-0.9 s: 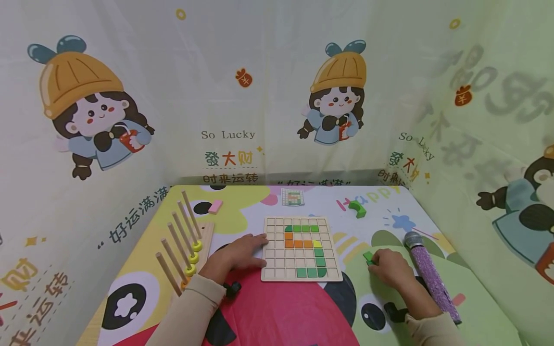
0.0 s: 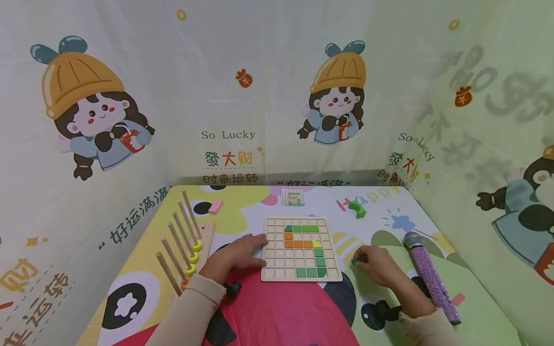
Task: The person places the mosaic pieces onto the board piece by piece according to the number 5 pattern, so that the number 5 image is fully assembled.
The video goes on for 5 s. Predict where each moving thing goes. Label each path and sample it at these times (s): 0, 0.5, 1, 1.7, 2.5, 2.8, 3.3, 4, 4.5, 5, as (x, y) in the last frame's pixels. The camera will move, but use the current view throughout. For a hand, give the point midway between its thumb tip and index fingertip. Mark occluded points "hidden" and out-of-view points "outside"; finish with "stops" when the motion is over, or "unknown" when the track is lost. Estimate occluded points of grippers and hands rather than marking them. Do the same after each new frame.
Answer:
dark green rounded mosaic piece: (354, 261) (320, 265) (291, 271) stops
light green square mosaic piece: (368, 255) (368, 255) (368, 255) (368, 255) (368, 255) (366, 255) (363, 253) (359, 251) (331, 247) (304, 254)
right hand: (357, 267) (322, 270) (293, 275) (289, 276) (321, 259) (339, 257) (365, 255) (362, 256) (332, 252) (306, 257)

